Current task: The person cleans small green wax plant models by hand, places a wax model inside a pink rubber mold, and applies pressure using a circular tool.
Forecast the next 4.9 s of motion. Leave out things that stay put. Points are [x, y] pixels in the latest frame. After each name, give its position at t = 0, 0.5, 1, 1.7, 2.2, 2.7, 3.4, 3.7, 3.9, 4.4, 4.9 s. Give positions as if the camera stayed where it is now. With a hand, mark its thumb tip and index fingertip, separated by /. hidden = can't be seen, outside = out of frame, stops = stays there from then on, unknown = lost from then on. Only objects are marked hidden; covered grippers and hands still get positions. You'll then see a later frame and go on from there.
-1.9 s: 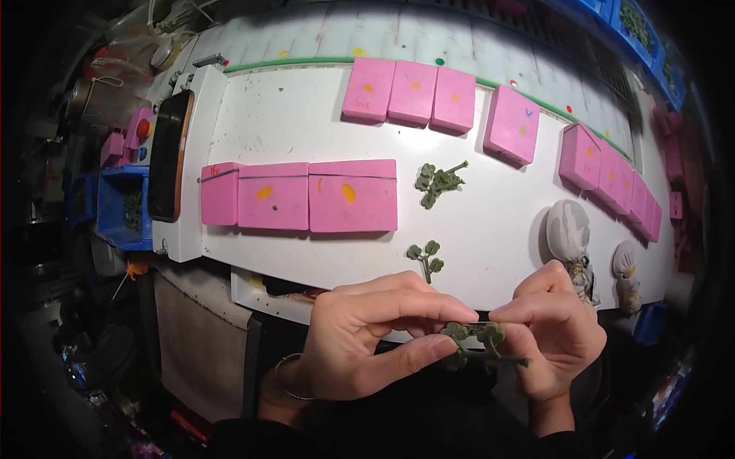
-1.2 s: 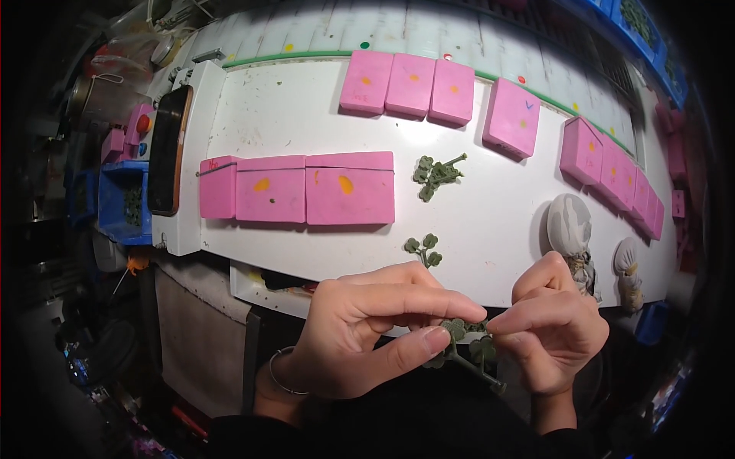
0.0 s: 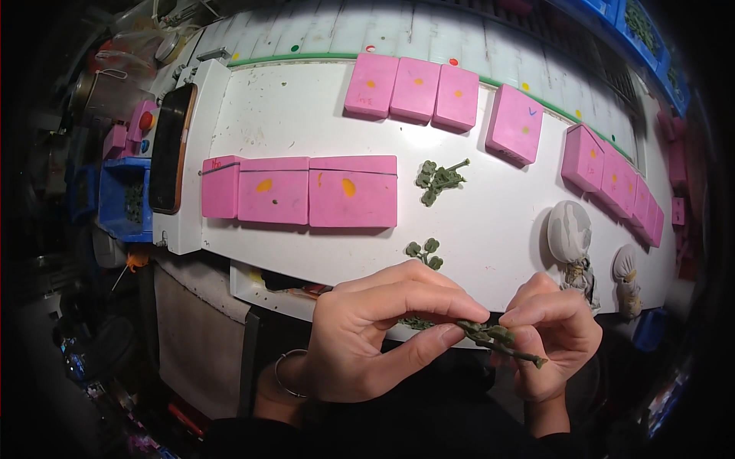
green wax clover sprig: [490, 337] [491, 339] [490, 330] [457, 286] [367, 256] [403, 276] [425, 208] [429, 220] [432, 230] [441, 259] [431, 245]
left hand: [455, 333]/[468, 315] [455, 333]/[470, 317] [450, 329]/[469, 307] [420, 289]/[439, 268] [332, 260]/[338, 234] [382, 280]/[388, 236] [416, 251]/[422, 245] [399, 245]/[406, 240] [381, 249]/[394, 246] [459, 283]/[472, 250] [448, 272]/[449, 259]
right hand: [495, 332]/[509, 316] [497, 332]/[512, 317] [497, 326]/[508, 322] [428, 333]/[425, 318] [369, 314]/[366, 307] [444, 293]/[466, 254] [465, 256]/[467, 238] [419, 221]/[416, 207] [445, 221]/[451, 205] [484, 277]/[478, 265] [461, 277]/[471, 257]

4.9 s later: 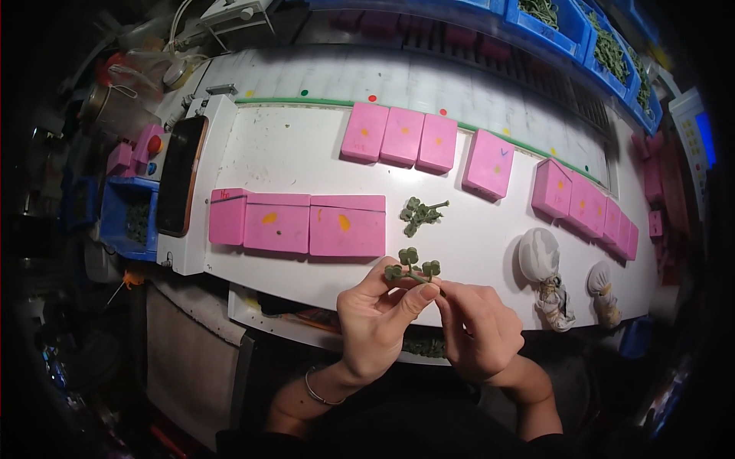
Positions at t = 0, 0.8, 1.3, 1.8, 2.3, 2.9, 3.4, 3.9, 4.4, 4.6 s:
green wax clover sprig: [412, 269] [409, 307] [409, 282] [406, 280] stops
green wax clover sprig: [420, 213] [420, 213] [417, 214] [417, 284] [349, 259] [356, 293] [401, 315] [402, 315] [404, 307] [401, 290]
small metal blade: hidden hidden hidden hidden hidden hidden [438, 318] [437, 321] [453, 304] [468, 308]
left hand: [428, 291]/[428, 280] [414, 317]/[410, 315] [409, 308]/[405, 314] [421, 288]/[412, 247] [351, 261]/[359, 236] [368, 299]/[378, 277] [413, 320]/[423, 307] [414, 317]/[424, 304] [411, 316]/[424, 286] [383, 284]/[409, 247]
right hand: [439, 295]/[446, 277] [430, 327]/[425, 329] [441, 224]/[444, 209] [451, 293]/[458, 276] [384, 348]/[378, 332] [395, 367]/[387, 353] [440, 331]/[452, 307] [442, 330]/[453, 310] [453, 319]/[471, 297] [473, 306]/[486, 294]

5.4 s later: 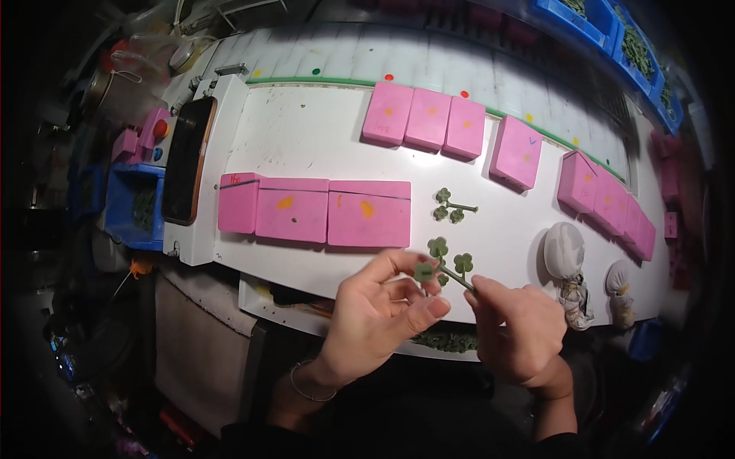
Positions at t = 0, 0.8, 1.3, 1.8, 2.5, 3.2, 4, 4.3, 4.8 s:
green wax clover sprig: [442, 265] [453, 319] [444, 286] [421, 257] hidden hidden hidden hidden hidden
green wax clover sprig: [450, 207] [450, 207] [450, 207] [450, 207] [463, 208] [506, 281] [487, 309] [494, 310] [484, 294]
small metal blade: hidden [483, 374] hidden hidden hidden hidden [526, 314] stops
left hand: [435, 299]/[431, 250] [457, 341]/[463, 330] [442, 306]/[445, 293] [418, 277]/[412, 266] [453, 218]/[462, 205] [483, 283]/[494, 270] [494, 328]/[504, 303] [503, 328]/[521, 299] [489, 308]/[491, 256]
right hand: [471, 292]/[482, 273] [472, 342]/[470, 364] [453, 319]/[457, 310] [402, 350]/[399, 329] [495, 240]/[500, 213] [514, 293]/[527, 265] [537, 313]/[554, 306] [531, 323]/[546, 313] [525, 318]/[540, 295]

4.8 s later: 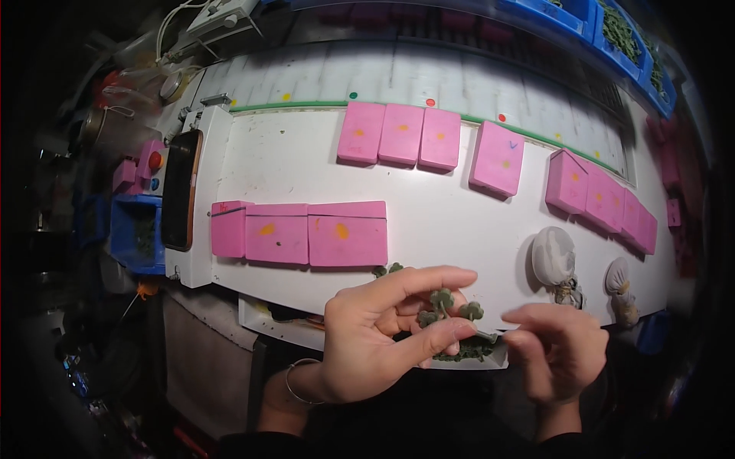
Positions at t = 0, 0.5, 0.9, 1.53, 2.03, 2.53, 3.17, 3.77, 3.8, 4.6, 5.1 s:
green wax clover sprig: [408, 287] [408, 287] [408, 287] [408, 287] [408, 287] [408, 287] [408, 287] [402, 283] [403, 283] [418, 285] [383, 295]
green wax clover sprig: [450, 313] [455, 298] [458, 320] [446, 278] [437, 318] [373, 322] [349, 274] [335, 281] [338, 284] [393, 289] [380, 299]
small metal blade: [501, 332] hidden hidden hidden [465, 367] [436, 383] hidden hidden hidden hidden hidden
left hand: [458, 326]/[461, 273] [464, 319]/[454, 254] [453, 338]/[448, 276] [455, 310]/[458, 289] [446, 338]/[443, 334] [386, 340]/[379, 341] [356, 292]/[357, 279] [358, 298]/[371, 269] [362, 293]/[373, 272] [416, 289]/[402, 263] [381, 250]/[406, 241]
right hand: [500, 334]/[514, 311] [469, 329]/[479, 306] [492, 322]/[480, 323] [460, 315]/[471, 297] [459, 335]/[453, 358] [427, 361]/[430, 376] [364, 338]/[361, 325] [403, 305]/[414, 271] [403, 303]/[413, 269] [427, 291]/[421, 265] [416, 302]/[383, 272]

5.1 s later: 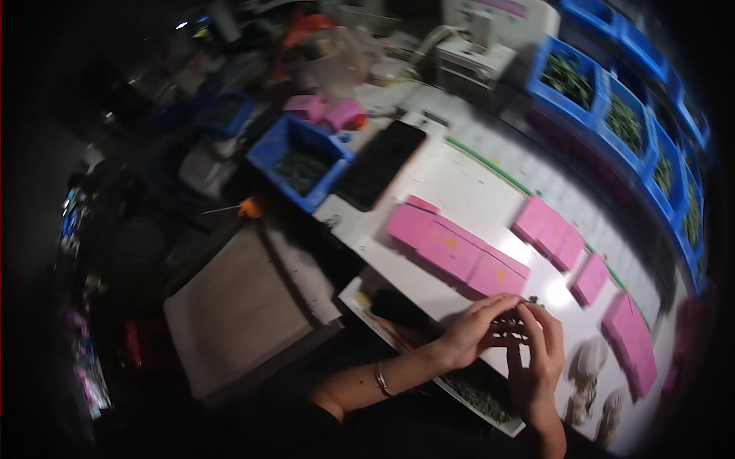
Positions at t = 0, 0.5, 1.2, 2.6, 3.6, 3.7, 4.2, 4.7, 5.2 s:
green wax clover sprig: [505, 326] [296, 161] hidden hidden hidden hidden hidden hidden hidden
pink rubber mold with blue check mark: [589, 280] [589, 280] [589, 280] [556, 333] [565, 321] [575, 296] [460, 98] [492, 104] hidden
pink rubber mold with yellow spot: [567, 249] [567, 249] [567, 249] [567, 249] [567, 249] [567, 249] [567, 249] [563, 269] [555, 304]
left hand: [509, 298]/[523, 300] [274, 128]/[285, 144] [443, 253]/[424, 203] [535, 369]/[557, 307] [520, 346]/[550, 295] [533, 321]/[559, 271] [456, 111]/[444, 100] [565, 285]/[549, 252] [556, 264]/[567, 296]
right hand: [515, 341]/[522, 308] [515, 339]/[517, 318] [489, 317]/[520, 270] [542, 362]/[565, 357] [532, 356]/[544, 347] [540, 343]/[547, 328] [560, 294]/[566, 284] [554, 297]/[592, 237] [532, 353]/[555, 338]

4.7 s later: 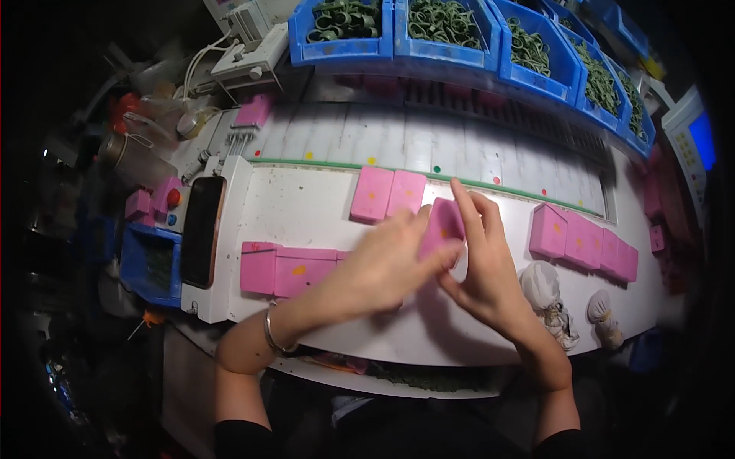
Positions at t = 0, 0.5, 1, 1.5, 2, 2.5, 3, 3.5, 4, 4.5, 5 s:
pink rubber mold with yellow spot: [442, 233] [441, 289] [450, 321] [434, 318] [455, 350] [447, 348] [481, 337] [520, 356] [484, 326] [504, 361] [464, 315]
green wax fern-like sprig: hidden [437, 264] [460, 299] [470, 326] [454, 313] [463, 321] hidden hidden hidden hidden hidden
left hand: [451, 251]/[422, 217] [418, 242]/[463, 258] [440, 267]/[473, 305] [415, 258]/[467, 302] [465, 325]/[471, 311] [452, 323]/[467, 307] [492, 290]/[492, 296] [510, 355]/[518, 268] [482, 281]/[497, 267] [510, 329]/[524, 294] [446, 267]/[471, 268]
right hand: [447, 267]/[456, 184] [434, 353]/[448, 334] [478, 288]/[478, 280] [496, 310]/[495, 310] [483, 324]/[485, 315] [473, 367]/[492, 364] [633, 96]/[623, 93] [518, 281]/[490, 315] [536, 319]/[552, 275] [513, 293]/[483, 304] [534, 332]/[555, 271]

